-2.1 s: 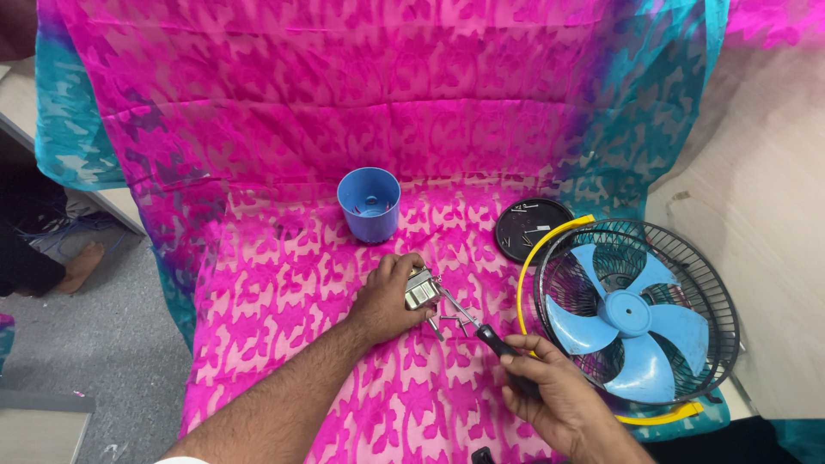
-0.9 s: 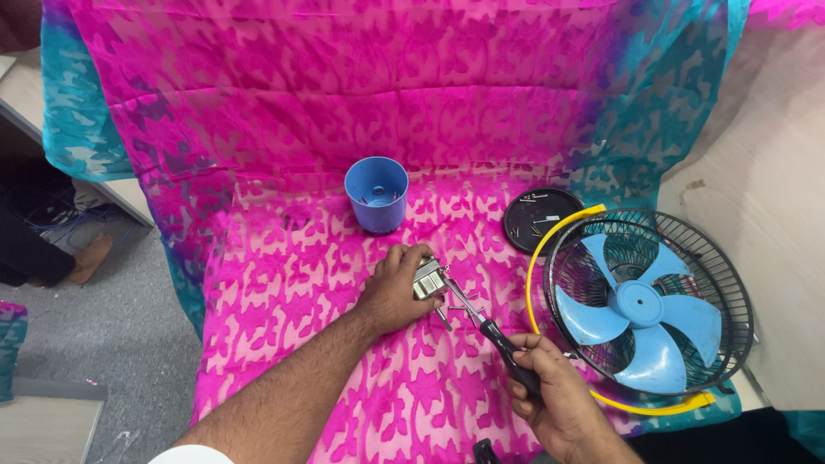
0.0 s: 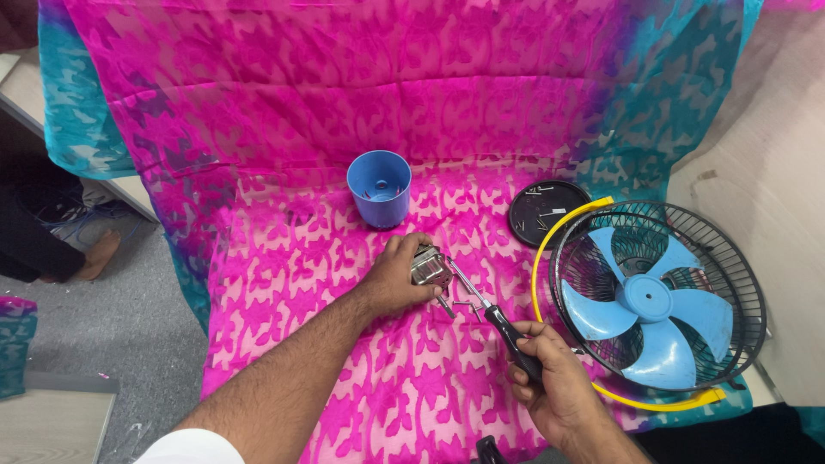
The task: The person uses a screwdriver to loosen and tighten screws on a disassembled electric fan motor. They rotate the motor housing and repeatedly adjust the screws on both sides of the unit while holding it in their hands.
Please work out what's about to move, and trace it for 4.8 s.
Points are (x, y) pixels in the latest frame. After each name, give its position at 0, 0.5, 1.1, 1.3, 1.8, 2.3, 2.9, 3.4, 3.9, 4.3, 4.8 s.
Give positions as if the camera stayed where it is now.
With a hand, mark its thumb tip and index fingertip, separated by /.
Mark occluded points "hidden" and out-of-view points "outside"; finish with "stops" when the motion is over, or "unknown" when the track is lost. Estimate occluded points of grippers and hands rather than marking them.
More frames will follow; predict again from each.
right hand: (523, 344)/(518, 329) (515, 343)/(509, 330) (520, 333)/(525, 315) (533, 315)/(515, 321) (544, 326)/(537, 317) (526, 325)/(516, 320) (537, 324)/(524, 317) (534, 318)/(524, 324) (518, 336)/(526, 312) (520, 331)/(518, 327) (508, 342)/(513, 321)

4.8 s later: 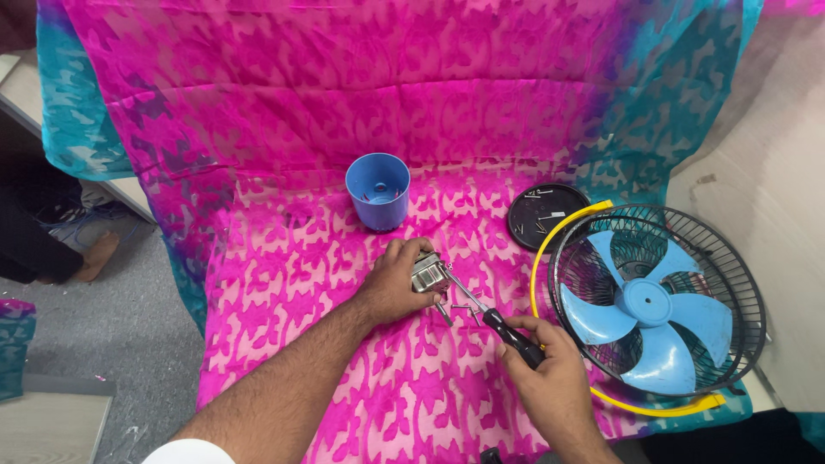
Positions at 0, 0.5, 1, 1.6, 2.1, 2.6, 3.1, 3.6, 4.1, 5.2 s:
right hand: (507, 348)/(512, 327) (507, 335)/(492, 345) (501, 341)/(500, 334) (506, 339)/(497, 339) stops

